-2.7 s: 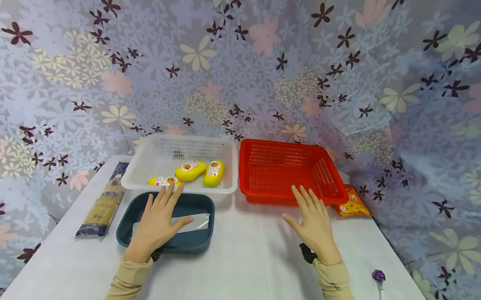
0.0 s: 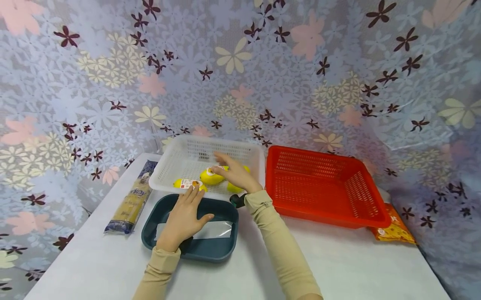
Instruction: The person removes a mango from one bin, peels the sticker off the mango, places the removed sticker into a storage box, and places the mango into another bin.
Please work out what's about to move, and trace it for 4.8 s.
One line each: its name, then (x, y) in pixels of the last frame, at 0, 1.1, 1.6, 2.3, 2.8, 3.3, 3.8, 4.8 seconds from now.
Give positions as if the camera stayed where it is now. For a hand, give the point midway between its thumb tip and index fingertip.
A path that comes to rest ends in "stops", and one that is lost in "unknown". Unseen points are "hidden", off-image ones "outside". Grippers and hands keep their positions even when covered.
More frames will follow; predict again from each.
yellow mango: (189, 185) (189, 185) (189, 185) (188, 184) (186, 184) (186, 183) (190, 176) (222, 174)
white printed fruit sticker: (191, 183) (191, 183) (191, 183) (188, 182) (186, 180) (185, 179) (190, 169) (222, 166)
right hand: (219, 160) (201, 162) (196, 168) (195, 183) (192, 178) (192, 177) (196, 169) (228, 167)

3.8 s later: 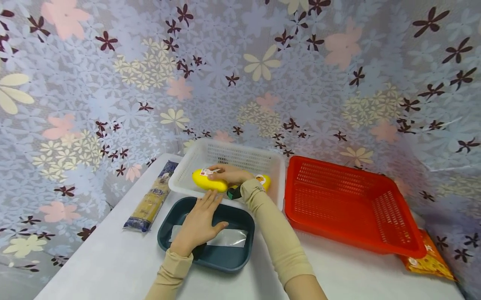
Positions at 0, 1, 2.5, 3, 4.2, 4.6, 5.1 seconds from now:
yellow mango: (210, 180) (243, 181) (294, 276) (296, 287) stops
white printed fruit sticker: (210, 173) (243, 173) (298, 270) (299, 283) (294, 279) (296, 281) outside
left hand: (231, 209) (232, 210) (298, 261) (303, 277) (297, 281) stops
right hand: (215, 173) (248, 174) (297, 265) (297, 274) (310, 272) (310, 275) (371, 286)

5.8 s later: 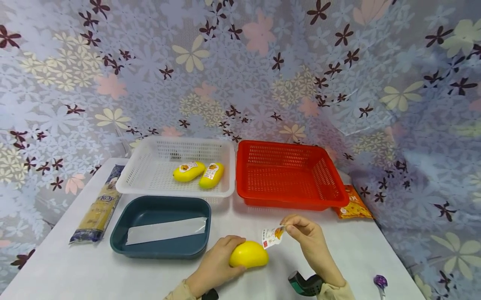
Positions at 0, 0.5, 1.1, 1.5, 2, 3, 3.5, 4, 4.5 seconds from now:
white printed fruit sticker: (273, 237) (269, 232) (254, 237) (251, 238) (248, 239) (247, 241) (249, 240) (246, 239) (233, 231)
white backing paper strip: (166, 231) (166, 231) (166, 231) (166, 231) (166, 231) (165, 238) (165, 229) (182, 227) (203, 230)
left hand: (251, 252) (251, 248) (219, 213) (204, 204) (201, 211) (198, 223) (193, 211) (212, 206) (234, 210)
right hand: (290, 225) (287, 224) (271, 229) (268, 230) (265, 231) (264, 234) (265, 233) (263, 231) (251, 221)

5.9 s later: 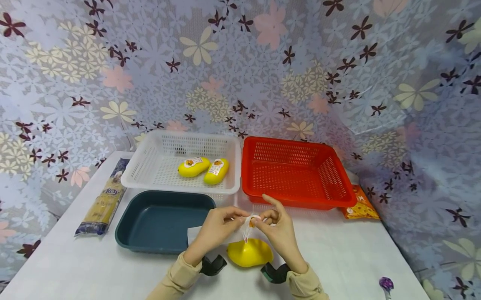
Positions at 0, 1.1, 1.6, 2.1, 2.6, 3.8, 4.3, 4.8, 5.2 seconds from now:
yellow mango: (250, 253) (250, 253) (250, 253) (250, 253) (250, 253) (250, 253) (250, 253) (254, 254) (263, 242)
white printed fruit sticker: (249, 226) (247, 221) (246, 219) (205, 214) (200, 219) (200, 225) stops
white backing paper strip: (222, 227) (225, 223) (226, 219) (184, 217) (180, 227) (170, 230) stops
left hand: (254, 217) (249, 216) (239, 214) (203, 210) (197, 216) (249, 218) (276, 246) (269, 256) (276, 241)
right hand: (263, 206) (265, 208) (265, 207) (266, 210) (280, 203) (309, 203) (302, 204) stops

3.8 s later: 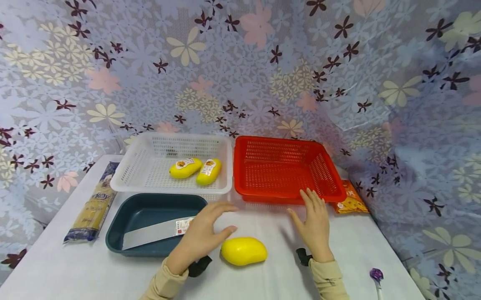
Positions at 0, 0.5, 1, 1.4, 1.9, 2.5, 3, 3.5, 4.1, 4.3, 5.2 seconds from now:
yellow mango: (243, 252) (243, 252) (247, 253) (256, 240) (283, 183) (284, 166) (271, 179) (272, 187) stops
left hand: (241, 218) (269, 244) (262, 254) (269, 239) (293, 183) (292, 165) (283, 174) (283, 174) (287, 171) (280, 175) (212, 188)
right hand: (300, 200) (293, 201) (295, 203) (294, 203) (295, 203) (295, 204) (295, 204) (295, 203) (295, 203) (295, 203) (288, 205)

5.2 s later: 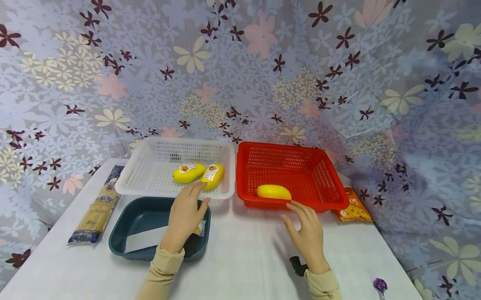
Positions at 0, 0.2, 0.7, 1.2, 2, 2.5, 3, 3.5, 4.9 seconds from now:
left hand: (215, 192) (204, 196) (198, 196) (196, 197) unknown
right hand: (290, 210) (287, 208) (266, 195) (239, 168) (215, 146) (203, 150) (197, 155) (193, 159) (192, 165)

